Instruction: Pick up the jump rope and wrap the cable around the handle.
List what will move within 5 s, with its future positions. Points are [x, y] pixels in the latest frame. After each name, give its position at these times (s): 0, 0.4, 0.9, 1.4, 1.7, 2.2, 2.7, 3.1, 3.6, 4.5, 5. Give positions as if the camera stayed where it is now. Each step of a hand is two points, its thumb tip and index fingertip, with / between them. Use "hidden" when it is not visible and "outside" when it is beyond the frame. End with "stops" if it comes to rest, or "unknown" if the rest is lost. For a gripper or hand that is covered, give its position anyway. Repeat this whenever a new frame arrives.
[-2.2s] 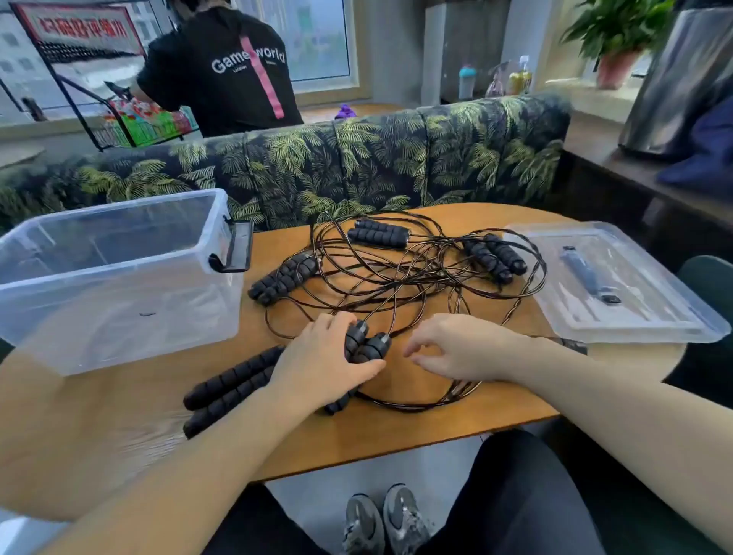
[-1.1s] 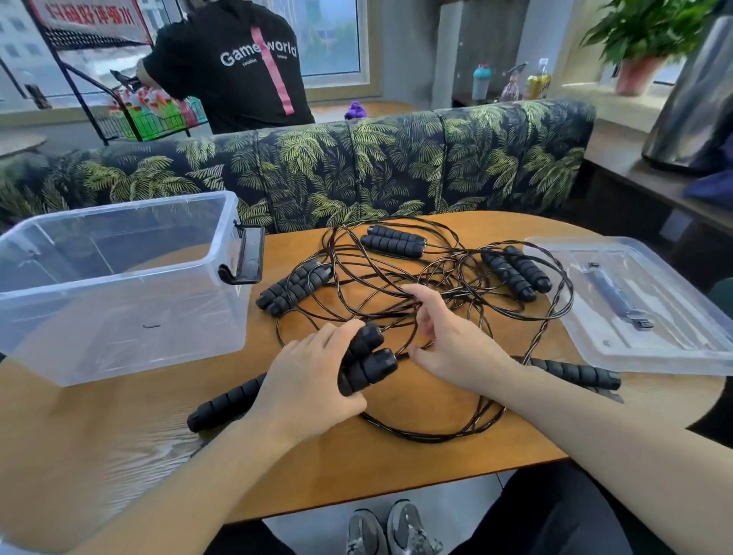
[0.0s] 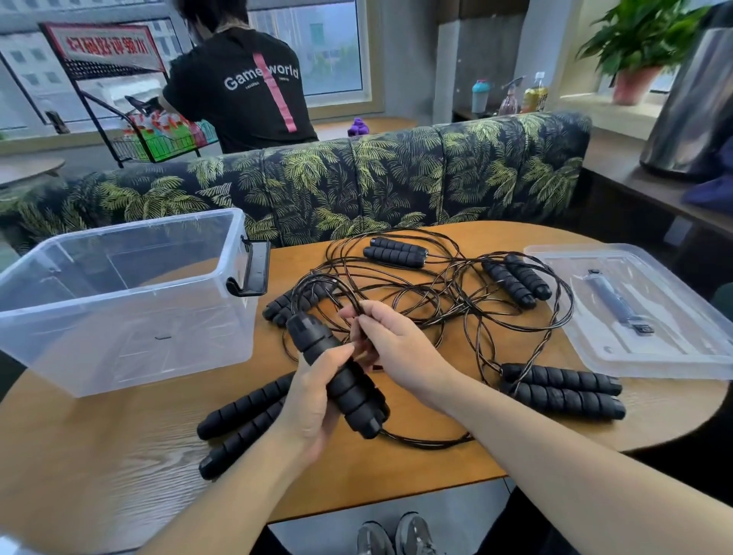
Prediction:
black jump rope with foam handles: [339, 375] [319, 366] [227, 361] [299, 380] [358, 373] [295, 365] [312, 412] [301, 387] [287, 378] [322, 351] [258, 371]
left hand: [359, 351]/[355, 341] [337, 339]/[344, 339] [230, 325]/[237, 345] [317, 352]/[324, 344] [375, 343]/[366, 339] [312, 334]/[312, 343] [338, 383]/[318, 369] [326, 367]/[304, 351] [315, 364]/[287, 351] [327, 321]/[327, 335] [273, 342]/[257, 366]
right hand: [363, 315]/[339, 316] [360, 328]/[341, 327] [397, 350]/[389, 343] [398, 319]/[387, 317] [364, 346]/[357, 313] [396, 395]/[389, 384] [383, 366]/[371, 354] [372, 382]/[372, 347] [387, 332]/[385, 362] [388, 377]/[392, 364] [423, 341]/[437, 387]

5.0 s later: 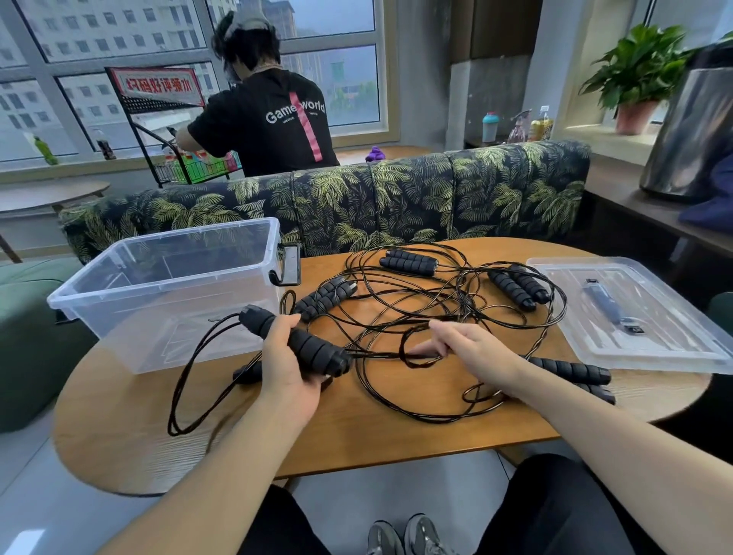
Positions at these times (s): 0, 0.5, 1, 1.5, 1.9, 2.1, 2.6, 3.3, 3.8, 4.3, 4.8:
black jump rope with foam handles: [295, 341] [336, 365] [346, 371] [276, 355] [316, 357] [333, 348] [363, 330] [358, 329] [325, 298] [331, 287] [331, 286]
left hand: [307, 320]/[295, 336] [357, 345]/[354, 338] [366, 353]/[379, 349] [291, 331]/[293, 334] [336, 339]/[335, 324] [356, 330]/[344, 325] [388, 324]/[384, 324] [386, 329]/[382, 326] [335, 296]/[334, 283] [362, 291]/[356, 295] [355, 297]/[363, 299]
right hand: [431, 324]/[443, 361] [406, 308]/[395, 309] [369, 319]/[381, 324] [404, 357]/[409, 360] [437, 269]/[433, 272] [465, 276]/[463, 273] [393, 304]/[374, 241] [393, 310]/[399, 300] [401, 260]/[399, 272] [356, 314]/[358, 310] [377, 316]/[380, 325]

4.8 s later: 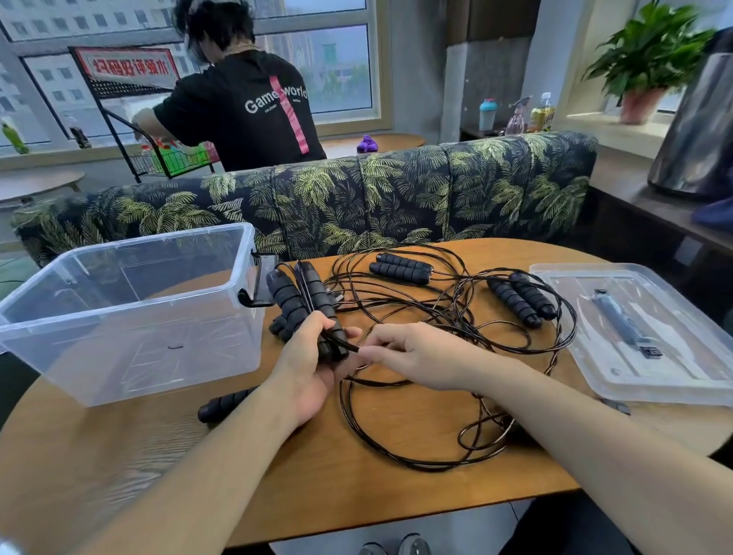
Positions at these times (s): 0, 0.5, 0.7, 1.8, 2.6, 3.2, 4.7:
black jump rope with foam handles: [308, 312] [307, 306] [310, 307] [328, 384] [347, 332] [341, 330] [365, 388]
left hand: [336, 323]/[347, 324] [332, 326]/[340, 329] [335, 335]/[337, 337] [351, 385]/[338, 393] [363, 344]/[371, 340] [345, 336]/[359, 342] [356, 395]/[349, 371]
right hand: [362, 351]/[365, 359] [398, 348]/[400, 368] [399, 337]/[425, 353] [334, 338]/[341, 351] [356, 333]/[348, 330] [358, 357]/[359, 359] [351, 350]/[376, 362]

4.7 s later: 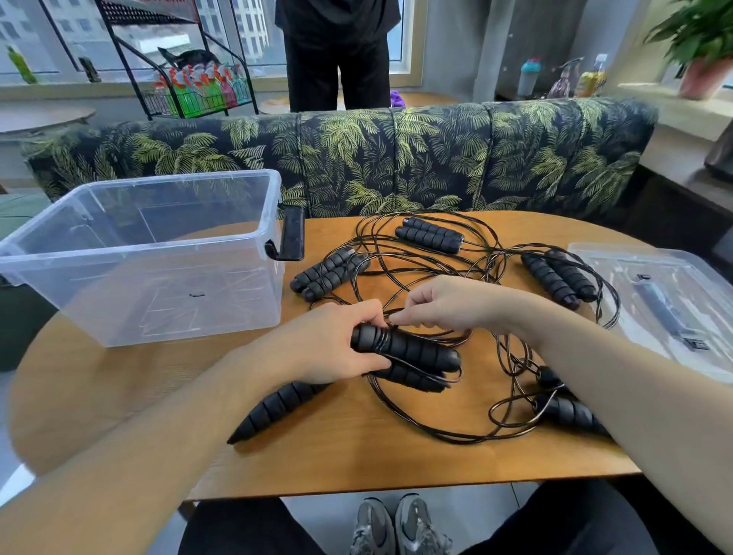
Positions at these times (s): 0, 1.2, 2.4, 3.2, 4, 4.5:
black jump rope with foam handles: [399, 355] [364, 329] [373, 371] [349, 329] [340, 328] [339, 342]
left hand: [388, 360]/[382, 335] [340, 331]/[353, 336] [375, 371]/[370, 351] [331, 331]/[347, 314] [328, 319]/[349, 327] [330, 328]/[350, 338]
right hand: [386, 314]/[412, 329] [376, 356]/[396, 380] [372, 324]/[393, 334] [353, 336]/[362, 364] [384, 352]/[395, 377] [381, 356]/[391, 365]

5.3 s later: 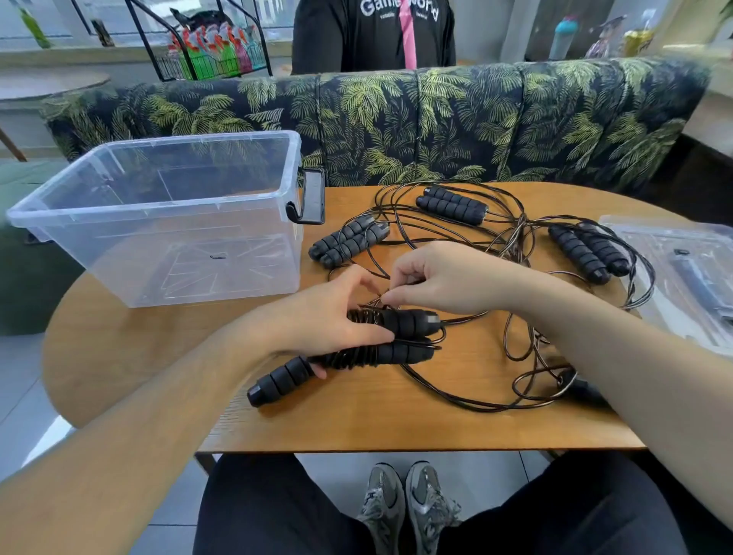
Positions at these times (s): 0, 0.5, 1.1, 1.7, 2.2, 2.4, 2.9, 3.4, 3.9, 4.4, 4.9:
black jump rope with foam handles: [374, 339] [360, 302] [354, 297] [348, 301] [400, 347] [395, 349] [363, 304] [359, 296] [347, 303] [336, 298] [362, 350]
left hand: [393, 333]/[383, 297] [376, 286]/[362, 276] [351, 273]/[352, 290] [343, 279]/[372, 307] [415, 336]/[414, 301] [418, 341]/[417, 327] [377, 285]/[363, 285] [370, 286]/[361, 274] [347, 277]/[371, 306] [332, 267]/[371, 301] [391, 335]/[373, 332]
right hand: [380, 294]/[397, 301] [383, 280]/[371, 274] [380, 310]/[378, 330] [427, 313]/[443, 335] [409, 305]/[410, 302] [398, 305]/[405, 304] [393, 268]/[396, 287] [390, 291]/[398, 322] [405, 323]/[408, 350] [417, 321]/[419, 353] [386, 311]/[405, 319]

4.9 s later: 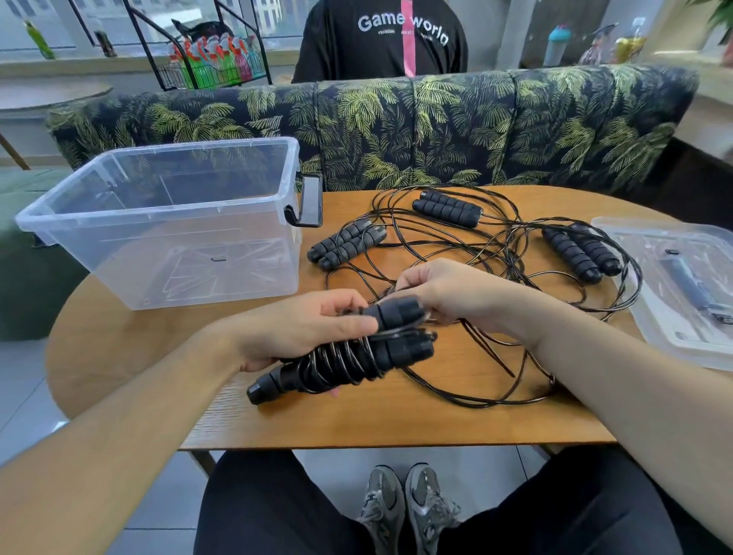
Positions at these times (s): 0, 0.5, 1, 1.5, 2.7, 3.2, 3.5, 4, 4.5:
black jump rope with foam handles: [357, 347] [357, 340] [343, 307] [337, 319] [361, 343] [342, 308] [358, 325] [337, 323] [356, 334]
left hand: [384, 331]/[368, 329] [392, 342]/[379, 316] [370, 288]/[354, 271] [363, 286]/[351, 292] [381, 376]/[374, 346] [364, 329]/[347, 302] [378, 342]/[360, 313] [368, 308]/[355, 288] [395, 318]/[382, 304]
right hand: [381, 309]/[400, 317] [362, 298]/[388, 316] [366, 282]/[368, 309] [381, 316]/[409, 349] [407, 349]/[405, 334] [418, 282]/[417, 287] [410, 274]/[408, 270] [410, 299]/[408, 274] [408, 306]/[405, 292]

